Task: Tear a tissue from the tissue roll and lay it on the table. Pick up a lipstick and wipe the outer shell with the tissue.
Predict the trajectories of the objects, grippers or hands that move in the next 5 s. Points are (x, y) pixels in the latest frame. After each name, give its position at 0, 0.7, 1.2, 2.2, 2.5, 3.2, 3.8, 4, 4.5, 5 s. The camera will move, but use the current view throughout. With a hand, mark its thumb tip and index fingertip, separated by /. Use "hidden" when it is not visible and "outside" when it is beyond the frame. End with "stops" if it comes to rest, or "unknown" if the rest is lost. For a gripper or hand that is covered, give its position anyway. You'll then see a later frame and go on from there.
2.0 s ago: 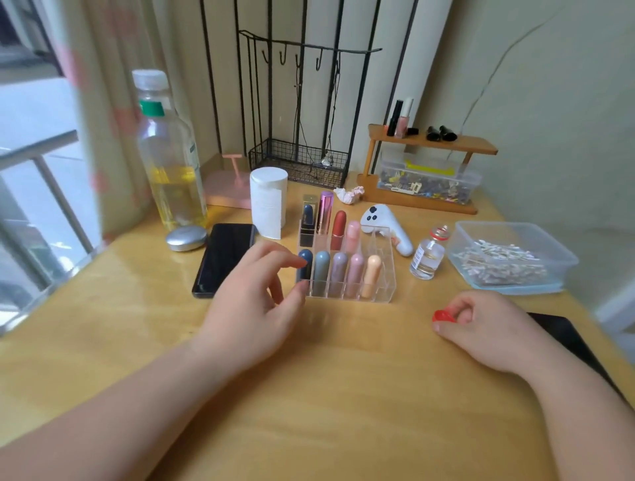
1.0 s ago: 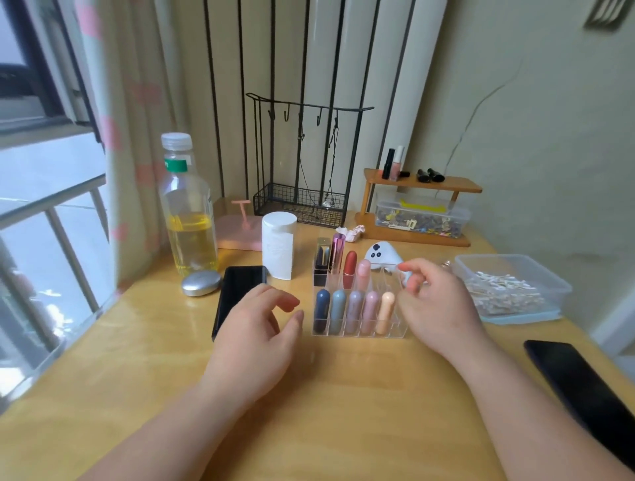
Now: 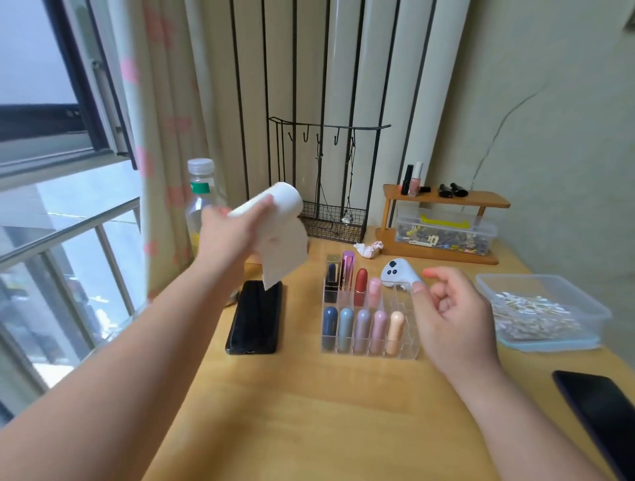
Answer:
white tissue roll: (268, 206) (346, 404) (279, 346) (310, 274) stops
white tissue sheet: (284, 250) (408, 425) (433, 394) (386, 448) stops
purple metallic lipstick cap: (347, 266) (347, 266) (347, 266) (347, 266) (347, 266) (348, 262) (349, 320) (352, 347) (355, 347) (329, 328)
gold lipstick tube with pale pink base: hidden hidden hidden hidden hidden hidden (392, 376) (379, 401) (374, 389) (401, 354)
left hand: (271, 192)/(247, 206) (370, 395)/(363, 343) (296, 329)/(295, 293) (324, 277)/(300, 237) (280, 268)/(283, 240) (354, 263)/(358, 239) (362, 317)/(345, 303) (358, 344)/(350, 324) (360, 348)/(352, 326) (335, 324)/(319, 314)
right hand: (414, 283)/(420, 279) (376, 351)/(368, 362) (428, 338)/(408, 349) (383, 393)/(377, 384) (386, 392)/(384, 378) (396, 390)/(389, 380) (417, 377)/(403, 363) (374, 402)/(374, 385) (361, 381)/(395, 394) (387, 360)/(408, 375)

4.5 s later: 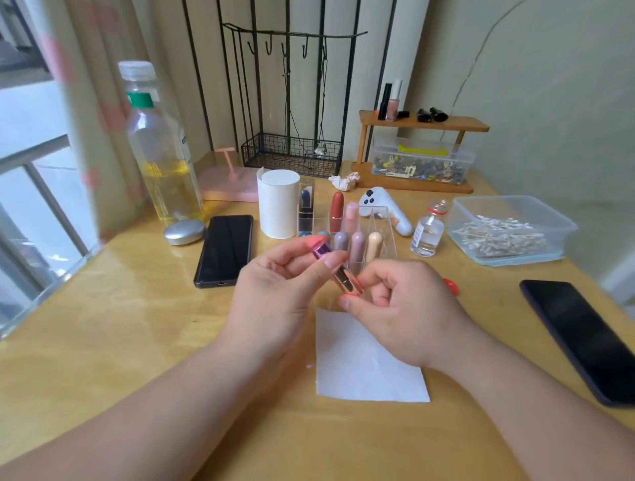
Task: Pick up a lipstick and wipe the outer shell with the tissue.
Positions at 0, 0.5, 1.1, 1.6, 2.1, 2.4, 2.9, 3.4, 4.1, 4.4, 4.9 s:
white tissue sheet: (367, 359) (367, 359) (367, 359) (368, 357) (381, 305) (384, 316) (387, 307) (376, 332) (390, 351) (397, 345) (373, 330)
purple metallic lipstick cap: (332, 264) (303, 244) (332, 277) (338, 300) (340, 270) (355, 282) (335, 302) (317, 321) (340, 305) (341, 301) (328, 303)
gold lipstick tube with pale pink base: (353, 289) (381, 260) (386, 273) (381, 269) stops
left hand: (337, 260)/(329, 242) (310, 237)/(292, 231) (333, 283)/(334, 264) (352, 314)/(345, 304) (361, 309)/(354, 282) (366, 311)/(370, 292) (358, 315)/(359, 311) (326, 316)/(344, 342) (340, 312)/(332, 334) (351, 312)/(345, 310) (344, 268)/(304, 319)
right hand: (339, 298)/(374, 306) (365, 277)/(386, 290) (366, 291)/(382, 291) (381, 341)/(406, 327) (419, 278)/(389, 258) (371, 279)/(351, 267) (380, 295)/(364, 291) (363, 316)/(333, 314) (365, 323)/(377, 343) (370, 334)/(363, 343) (360, 311)/(373, 340)

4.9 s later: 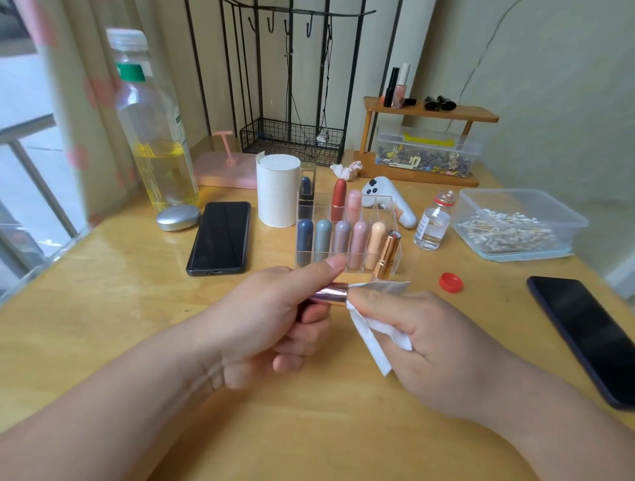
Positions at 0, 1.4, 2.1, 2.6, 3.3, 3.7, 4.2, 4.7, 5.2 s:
white tissue sheet: (377, 325) (398, 360) (371, 343) (369, 329) (378, 349) (373, 340) (400, 328) (432, 282) (422, 322)
purple metallic lipstick cap: (328, 295) (326, 302) (327, 287) (326, 292) (333, 290) (338, 289) (335, 280) (336, 256) (352, 288)
left hand: (347, 258)/(302, 312) (359, 268)/(296, 317) (349, 260)/(299, 307) (346, 258)/(316, 317) (356, 289)/(312, 323) (353, 258)/(307, 300) (350, 282)/(335, 297) (339, 267)/(344, 270) (353, 301)/(368, 288)
right hand: (362, 304)/(376, 336) (371, 339)/(359, 345) (353, 317)/(336, 321) (363, 310)/(368, 340) (349, 342)/(363, 363) (361, 318)/(357, 341) (378, 315)/(361, 337) (418, 260)/(389, 231) (387, 263)/(355, 249)

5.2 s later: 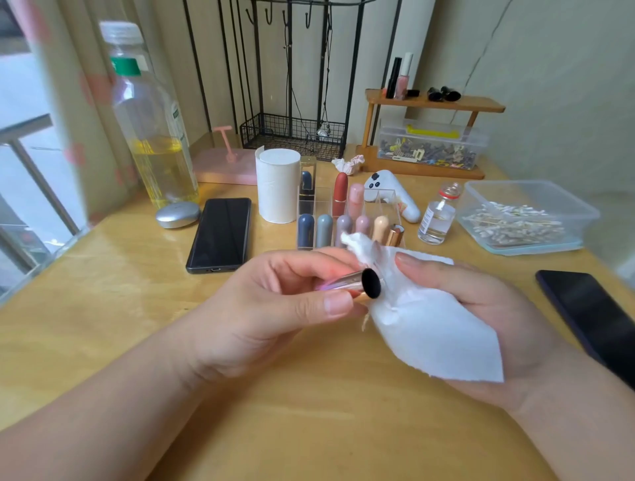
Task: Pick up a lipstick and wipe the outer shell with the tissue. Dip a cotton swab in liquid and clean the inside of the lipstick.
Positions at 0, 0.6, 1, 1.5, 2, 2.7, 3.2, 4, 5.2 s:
white tissue sheet: (427, 319) (357, 354) (325, 381) (335, 383) stops
purple metallic lipstick cap: (352, 284) (331, 293) (325, 252) (345, 275) (355, 286) (353, 285) (354, 287) (366, 289) (372, 311)
cotton swab: hidden hidden hidden hidden hidden hidden (528, 177) (506, 217) (422, 347)
left hand: (354, 298)/(369, 284) (337, 307)/(340, 298) (323, 263)/(327, 270) (368, 287)/(360, 282) (370, 300)/(363, 271) (368, 302)/(362, 271) (371, 301)/(367, 271) (377, 298)/(381, 280) (389, 328)/(394, 303)
right hand: (389, 258)/(356, 243) (369, 301)/(382, 323) (358, 344)/(395, 350) (401, 321)/(440, 323) (539, 177)/(532, 188) (519, 214)/(526, 213) (534, 197)/(534, 175) (502, 207)/(498, 203) (430, 352)/(433, 351)

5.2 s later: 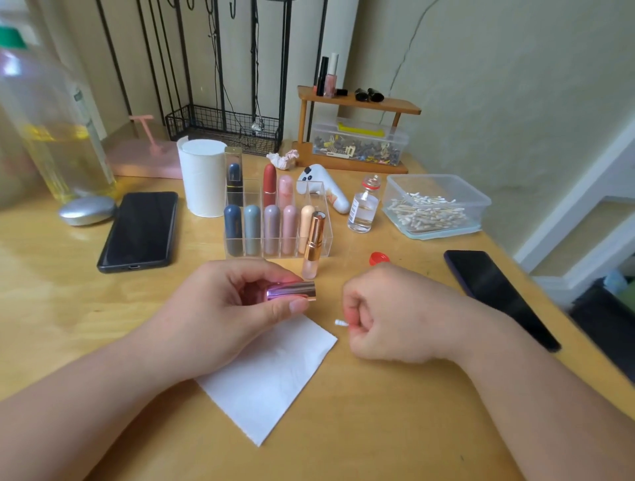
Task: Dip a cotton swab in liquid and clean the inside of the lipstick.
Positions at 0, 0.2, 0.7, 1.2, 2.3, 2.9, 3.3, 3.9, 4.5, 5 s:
red bottle cap: (379, 260) (379, 260) (379, 260) (372, 257) (365, 256) stops
purple metallic lipstick cap: (291, 292) (292, 294) (290, 291) (289, 292) (275, 275) (284, 269) (289, 278) (282, 274) (287, 285) (287, 294)
cotton swab: (344, 323) (399, 276) (406, 245) (393, 260) (393, 253) (393, 259) (394, 258) (390, 236) (351, 284) (343, 289)
left hand: (306, 305)/(313, 282) (310, 305)/(311, 286) (305, 298)/(305, 281) (307, 298)/(303, 287) (286, 279)/(284, 273) (291, 279)/(300, 270) (299, 287)/(300, 278) (296, 292)/(299, 271) (298, 306)/(302, 277) (300, 312)/(305, 279)
right hand: (351, 327)/(354, 326) (400, 268)/(407, 265) (412, 243)/(417, 240) (400, 264)/(398, 262) (397, 251)/(396, 264) (397, 256)/(394, 262) (395, 264)/(393, 260) (397, 237)/(397, 249) (361, 287)/(363, 298) (348, 297)/(349, 302)

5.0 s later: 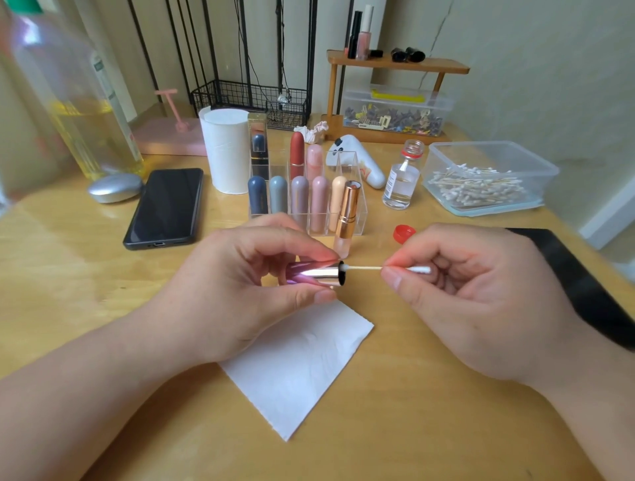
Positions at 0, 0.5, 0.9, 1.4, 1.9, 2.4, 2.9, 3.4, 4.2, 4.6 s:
purple metallic lipstick cap: (316, 274) (318, 278) (318, 279) (323, 289) (319, 286) (321, 288) (316, 279) (316, 280) (310, 274) (297, 241)
cotton swab: (383, 269) (374, 282) (373, 289) (370, 298) (368, 291) (365, 286) (373, 280) (371, 289) (374, 280) (385, 258)
left hand: (331, 294)/(337, 257) (333, 297)/(343, 265) (332, 299)/(342, 266) (336, 308)/(349, 278) (338, 303)/(349, 278) (338, 311)/(350, 285) (332, 297)/(343, 271) (332, 298)/(342, 274) (325, 285)/(335, 264) (308, 245)/(325, 244)
right hand: (389, 278)/(390, 284) (389, 282)/(389, 299) (389, 290)/(394, 307) (380, 297)/(397, 319) (379, 287)/(389, 309) (375, 282)/(381, 307) (384, 276)/(385, 302) (379, 284)/(383, 312) (383, 274)/(384, 300) (385, 267)/(385, 280)

